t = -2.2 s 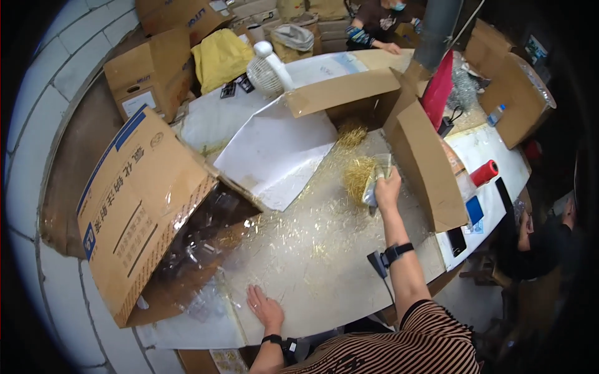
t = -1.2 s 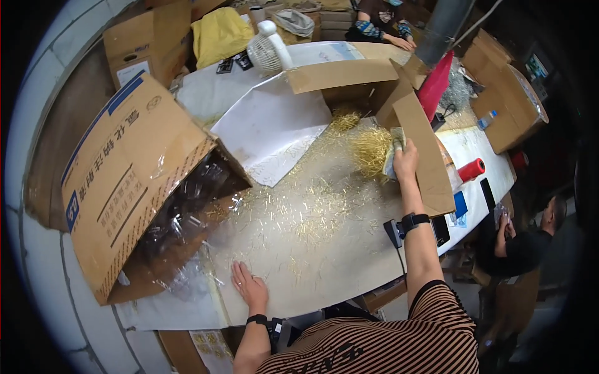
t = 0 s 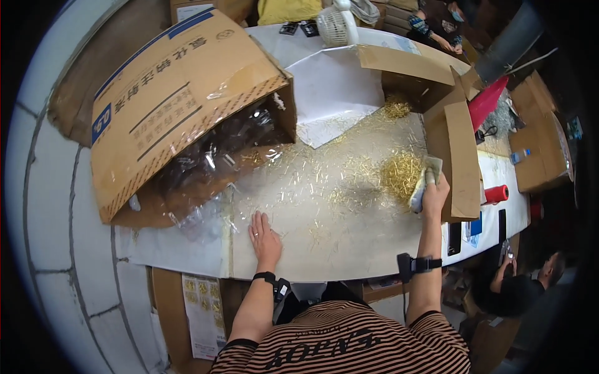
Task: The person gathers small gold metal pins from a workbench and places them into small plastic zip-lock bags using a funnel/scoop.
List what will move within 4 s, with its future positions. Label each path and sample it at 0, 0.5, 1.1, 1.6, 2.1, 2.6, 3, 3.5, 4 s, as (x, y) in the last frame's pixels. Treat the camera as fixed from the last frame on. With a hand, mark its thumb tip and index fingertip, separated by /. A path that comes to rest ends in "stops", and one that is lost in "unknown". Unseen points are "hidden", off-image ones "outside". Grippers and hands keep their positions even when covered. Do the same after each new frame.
scoop with a clump of gold pins: (410, 179) (333, 206) (312, 204) (311, 200) (320, 204) (339, 201) (359, 213) (419, 207) (422, 226)
left hand: (272, 233)/(263, 216) (241, 251)/(228, 237) (223, 251)/(205, 247) (222, 254)/(205, 249) unknown
right hand: (429, 169)/(426, 169) (346, 214)/(337, 208) (330, 207)/(321, 203) (325, 198)/(317, 196) (337, 195)/(332, 192) (353, 194)/(348, 192) (381, 203)/(376, 201) (436, 203)/(434, 199) (439, 220)/(438, 215)

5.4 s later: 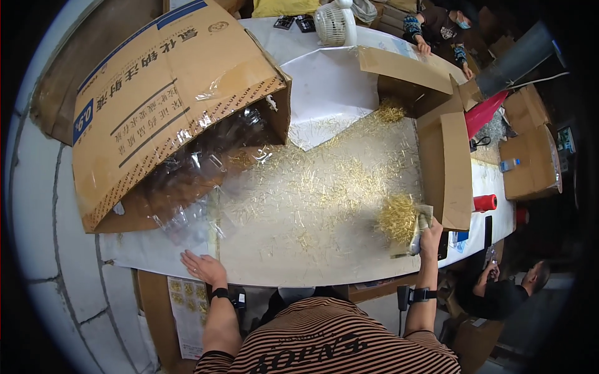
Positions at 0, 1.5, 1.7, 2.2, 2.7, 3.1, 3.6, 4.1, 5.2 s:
scoop with a clump of gold pins: (404, 223) (325, 102) stops
small clear plastic box: hidden hidden hidden hidden hidden hidden (178, 246) (228, 274) (293, 299)
left hand: (201, 257)/(184, 252) (193, 259)/(180, 255) (192, 255)/(177, 252) (186, 250)/(174, 247) (189, 246)/(175, 242) (211, 244)/(197, 240) (183, 245)/(175, 243) (226, 267)/(226, 268) (284, 285)/(294, 284)
right hand: (420, 218)/(417, 216) (337, 117)/(354, 106) (396, 218)/(402, 204) (391, 242)/(402, 230) (406, 252)/(418, 247) (355, 235)/(376, 229) (356, 258)/(371, 247) (356, 266)/(371, 253) (297, 274)/(310, 259)

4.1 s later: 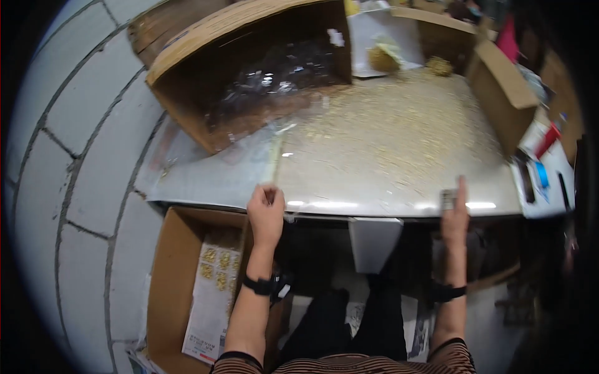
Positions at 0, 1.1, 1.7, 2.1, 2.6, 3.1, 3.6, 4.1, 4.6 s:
small clear plastic box: (280, 205) (363, 279) (365, 279) (364, 276) (362, 277) (357, 292) (347, 297) stops
left hand: (280, 192)/(279, 193) (351, 256)/(365, 259) (355, 262)/(369, 264) (351, 256)/(366, 260) (348, 258)/(363, 262) (347, 272)/(362, 277) (340, 276)/(352, 276) (338, 278)/(349, 277) (334, 272)/(349, 276)
right hand: (447, 193)/(459, 178) (373, 211)/(389, 188) (388, 206)/(388, 189) (389, 241)/(381, 223) (372, 259)/(364, 241) (368, 306)/(359, 290) (356, 311)/(353, 291) (359, 281)/(359, 270) (360, 293)/(350, 278)

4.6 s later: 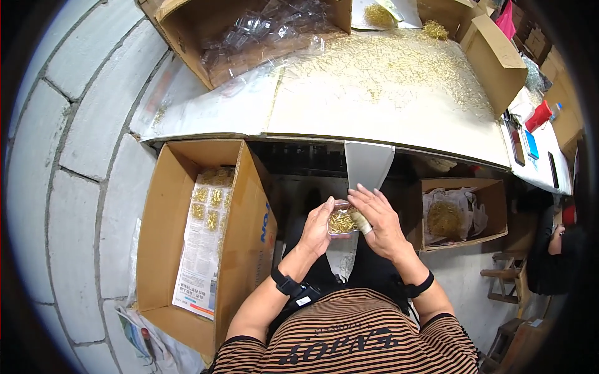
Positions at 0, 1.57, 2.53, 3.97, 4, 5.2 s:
small clear plastic box: (342, 220) (211, 245) hidden (211, 242) stops
small clear plastic box: hidden hidden (229, 86) (346, 220) (348, 220) (357, 217)
left hand: (330, 198)/(345, 204) (210, 246)/(211, 244) (237, 90)/(219, 84) (336, 199)/(347, 203) (342, 196)/(354, 202) (349, 200)/(360, 200)
right hand: (357, 219)/(347, 201) (348, 209)/(338, 193) (429, 135)/(430, 119) (365, 104)/(372, 90) (362, 110)/(366, 95) (363, 132)/(363, 115)

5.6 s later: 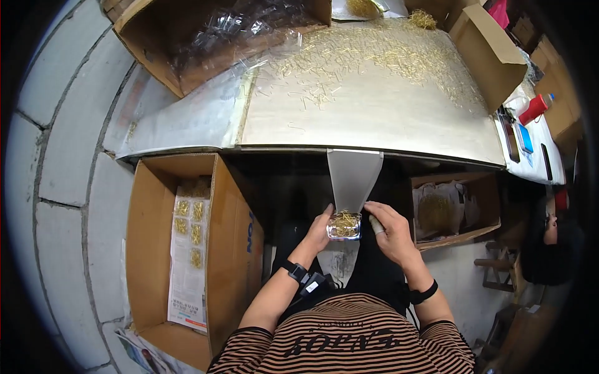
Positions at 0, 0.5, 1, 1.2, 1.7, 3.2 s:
small clear plastic box: (344, 225) (337, 242) (336, 238) (341, 243) (351, 245) (348, 238)
left hand: (331, 203)/(347, 208) (331, 221)/(342, 222) (327, 217)/(342, 221) (333, 221)/(346, 223) (338, 223)/(354, 229) (336, 218)/(349, 221)
right hand: (374, 223)/(367, 208) (352, 251)/(343, 233) (351, 257)/(339, 232) (351, 249)/(345, 221) (355, 231)/(353, 224) (374, 222)/(373, 211)

